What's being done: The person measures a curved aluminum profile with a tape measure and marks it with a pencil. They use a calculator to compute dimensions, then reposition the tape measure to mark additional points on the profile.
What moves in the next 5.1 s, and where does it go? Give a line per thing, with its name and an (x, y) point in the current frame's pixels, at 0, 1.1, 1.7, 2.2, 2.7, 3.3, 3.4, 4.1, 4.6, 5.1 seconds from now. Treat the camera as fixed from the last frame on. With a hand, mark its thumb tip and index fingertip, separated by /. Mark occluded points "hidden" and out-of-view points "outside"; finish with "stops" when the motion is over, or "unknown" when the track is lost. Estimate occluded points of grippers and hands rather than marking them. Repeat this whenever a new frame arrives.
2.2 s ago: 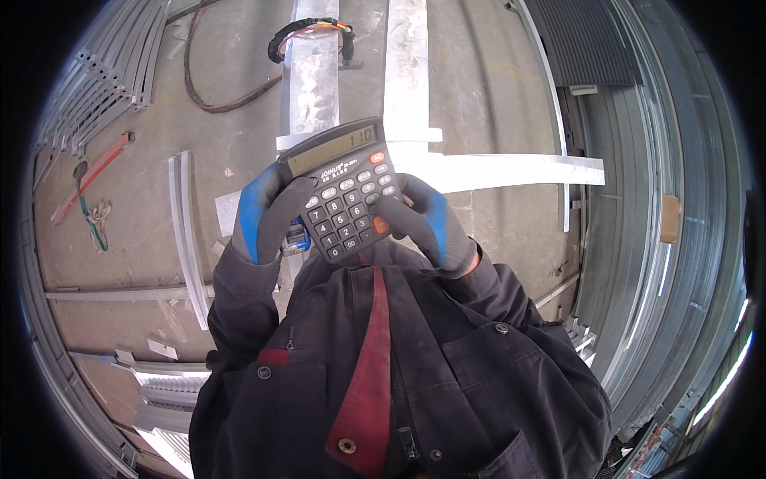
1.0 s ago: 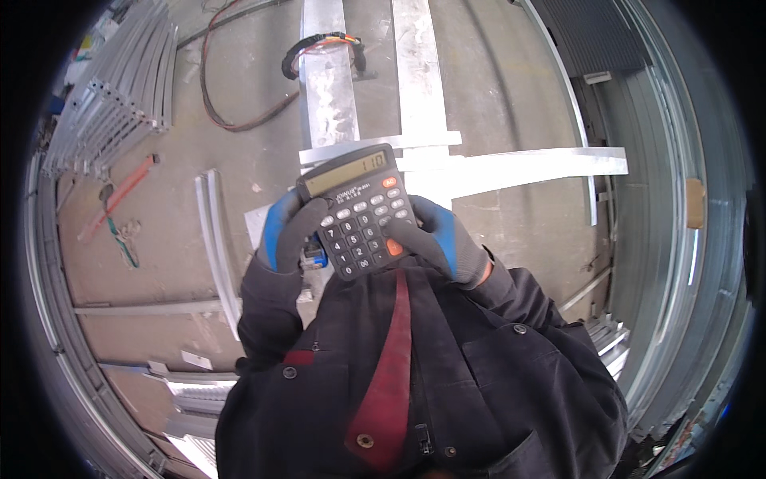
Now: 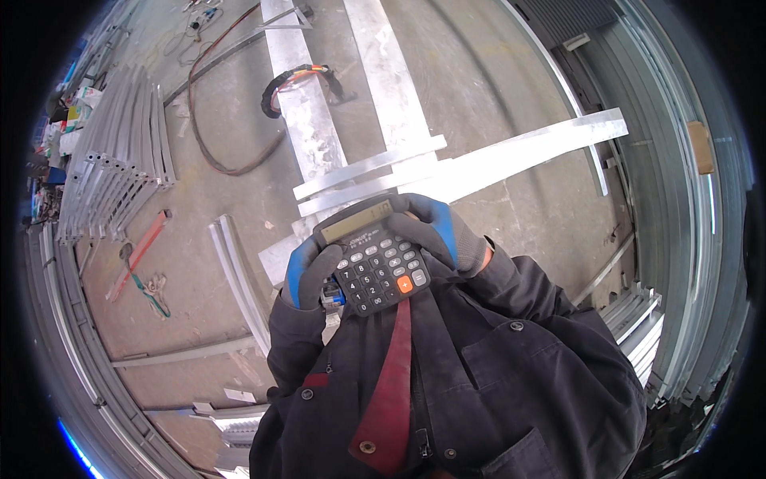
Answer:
black desk calculator: (372, 255) (388, 262) (375, 235) (358, 219) (353, 220) (353, 224) (353, 223) (352, 221) (351, 220) (332, 239)
blue tape measure: (333, 295) (346, 298) (339, 280) (332, 269) (326, 270) (326, 275) (326, 275) (325, 272) (325, 272) (312, 293)
wooden pencil: hidden hidden hidden (392, 268) (423, 249) (422, 250) (422, 250) (417, 241) (413, 250) (380, 263)
left hand: (335, 249)/(350, 222) (349, 249)/(365, 230) (336, 228)/(350, 209) (321, 214)/(332, 196) (312, 220)/(325, 200) (311, 220)/(324, 199) (311, 220)/(323, 199) (310, 217)/(323, 197) (309, 218)/(322, 197) (295, 240)/(313, 214)
right hand: (392, 229)/(379, 212) (418, 255)/(402, 223) (452, 196)/(441, 167) (399, 305)/(369, 271) (416, 279)/(390, 246) (420, 280)/(401, 245) (418, 282)/(398, 245) (409, 277)/(392, 238) (409, 282)/(388, 247) (386, 298)/(367, 262)

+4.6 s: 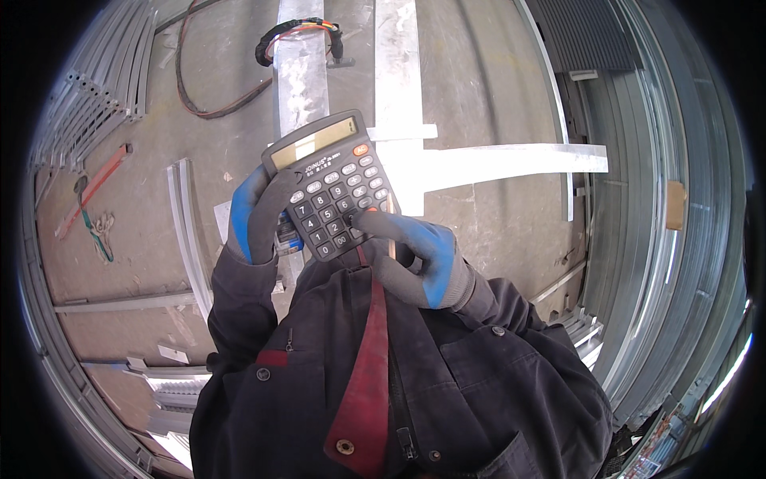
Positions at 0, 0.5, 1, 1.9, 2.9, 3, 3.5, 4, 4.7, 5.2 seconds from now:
black desk calculator: (328, 184) (301, 202) (307, 200) (311, 195) (328, 208) (328, 209) (332, 211) (330, 206) (333, 202) (333, 200)
blue tape measure: (287, 237) (268, 258) (276, 255) (276, 250) (281, 256) (283, 255) (288, 258) (286, 253) stops
wooden pencil: (391, 230) (353, 237) (400, 217) (377, 229) hidden hidden hidden hidden hidden (444, 207)
left hand: (283, 172)/(300, 152) (261, 194)/(285, 170) (264, 196)/(279, 173) (269, 189)/(284, 167) (278, 194)/(297, 171) (283, 196)/(301, 174) (293, 200)/(308, 178) (289, 193)/(305, 173) (292, 190)/(311, 168) (287, 185)/(304, 167)
right hand: (379, 264)/(366, 222) (352, 278)/(339, 233) (382, 258)/(368, 219) (364, 270)/(347, 225) (381, 228)/(371, 183) (382, 222)/(365, 187) (371, 210)/(350, 192) (380, 215)/(356, 190) (382, 218)/(365, 188) (427, 227)/(417, 176)

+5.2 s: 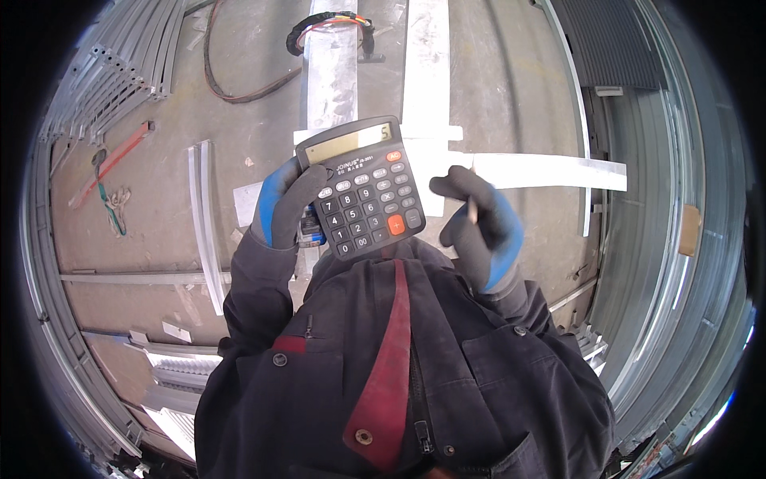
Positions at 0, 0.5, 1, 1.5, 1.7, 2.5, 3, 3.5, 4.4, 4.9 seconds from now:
blue tape measure: (310, 230) (312, 228) (326, 236) (312, 226) (313, 224) (314, 225) (314, 227) stops
wooden pencil: (472, 204) (415, 237) (380, 225) (457, 209) (443, 228) (408, 234) (435, 224) (426, 231) hidden hidden
left hand: (318, 168)/(335, 153) (319, 167)/(335, 155) (338, 178)/(347, 163) (316, 163)/(334, 148) (316, 161)/(333, 144) (319, 161)/(335, 144) stops
right hand: (453, 222)/(448, 171) (401, 268)/(388, 218) (378, 271)/(362, 212) (446, 234)/(439, 181) (429, 252)/(418, 209) (403, 270)/(394, 220) (421, 249)/(409, 202) (411, 255)/(400, 209) (423, 214)/(410, 201) (422, 209)/(403, 198)

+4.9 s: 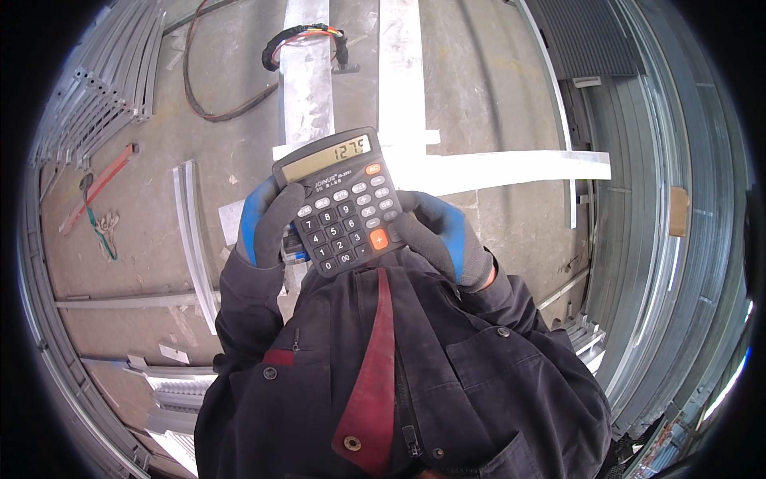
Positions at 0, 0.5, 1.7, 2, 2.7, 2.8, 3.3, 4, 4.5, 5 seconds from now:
black desk calculator: (339, 201) (342, 204) (393, 183) (398, 176) (385, 179) (385, 177) (380, 184) (387, 196) (380, 208) (378, 207)
blue tape measure: (293, 247) (293, 248) (319, 229) (321, 224) (316, 226) (316, 225) (314, 230) (322, 240) (323, 246) (326, 246)
left hand: (294, 184)/(311, 164) (297, 187)/(317, 167) (333, 166)/(349, 157) (337, 162)/(353, 155) (334, 166)/(347, 158) (334, 165)/(347, 157) (332, 173)/(350, 164) (339, 182)/(353, 173) (341, 196)/(356, 193) (341, 194)/(356, 192)
right hand: (397, 217)/(379, 208) (400, 208)/(382, 193) (422, 147)/(394, 142) (427, 145)/(396, 140) (415, 143)/(388, 144) (415, 143)/(388, 145) (413, 149)/(386, 155) (416, 161)/(389, 160) (396, 178)/(380, 185) (395, 180)/(379, 185)

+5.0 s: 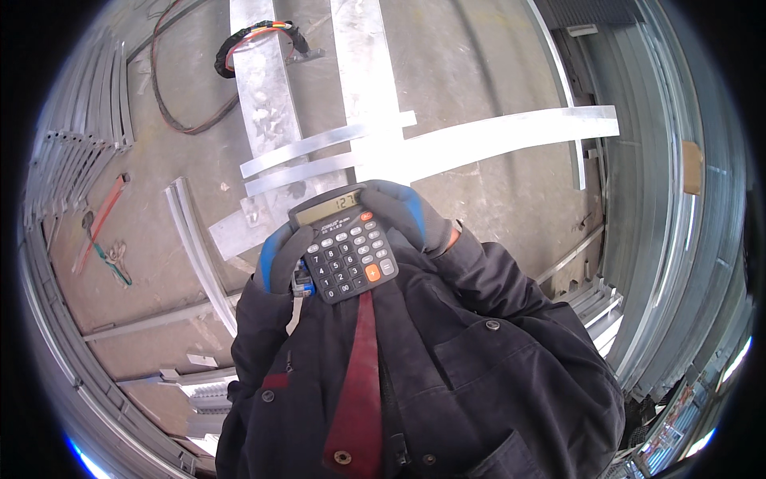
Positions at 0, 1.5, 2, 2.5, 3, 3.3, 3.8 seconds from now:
black desk calculator: (343, 243) (373, 87) stops
blue tape measure: (303, 283) (332, 304) (326, 285) (353, 227) (342, 236) (307, 243) (277, 202)
left hand: (307, 228)/(326, 215) (339, 306)/(339, 296) (344, 284)/(332, 274) (376, 237)/(334, 189) (353, 244)/(338, 216) (311, 245)/(308, 237) (282, 205)/(275, 207)
right hand: (365, 196)/(351, 201) (386, 69)/(382, 69) (389, 69)/(391, 64) (359, 221)/(353, 211) (361, 222)/(365, 223) (392, 206)/(394, 208) (435, 153)/(432, 157)

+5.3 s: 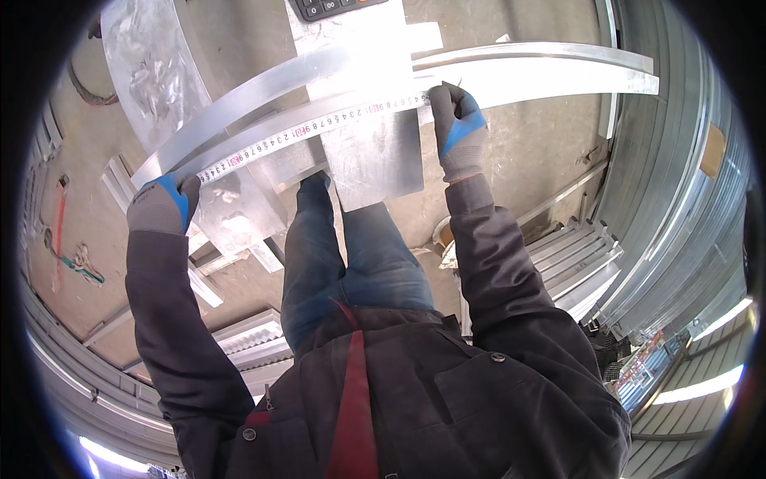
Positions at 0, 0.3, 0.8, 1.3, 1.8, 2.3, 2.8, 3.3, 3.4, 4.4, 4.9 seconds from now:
wooden pencil: (457, 96) (489, 103) (423, 99) (399, 98) (392, 104) (390, 102) stops
left hand: (193, 178)/(184, 182) (192, 179)/(178, 190) (191, 182)/(179, 190) (189, 182)/(177, 197) stops
right hand: (434, 90)/(433, 91) (464, 90)/(478, 75) (405, 97)/(394, 79) (375, 102)/(377, 88) (370, 108)/(372, 99) (368, 108)/(370, 98) stops

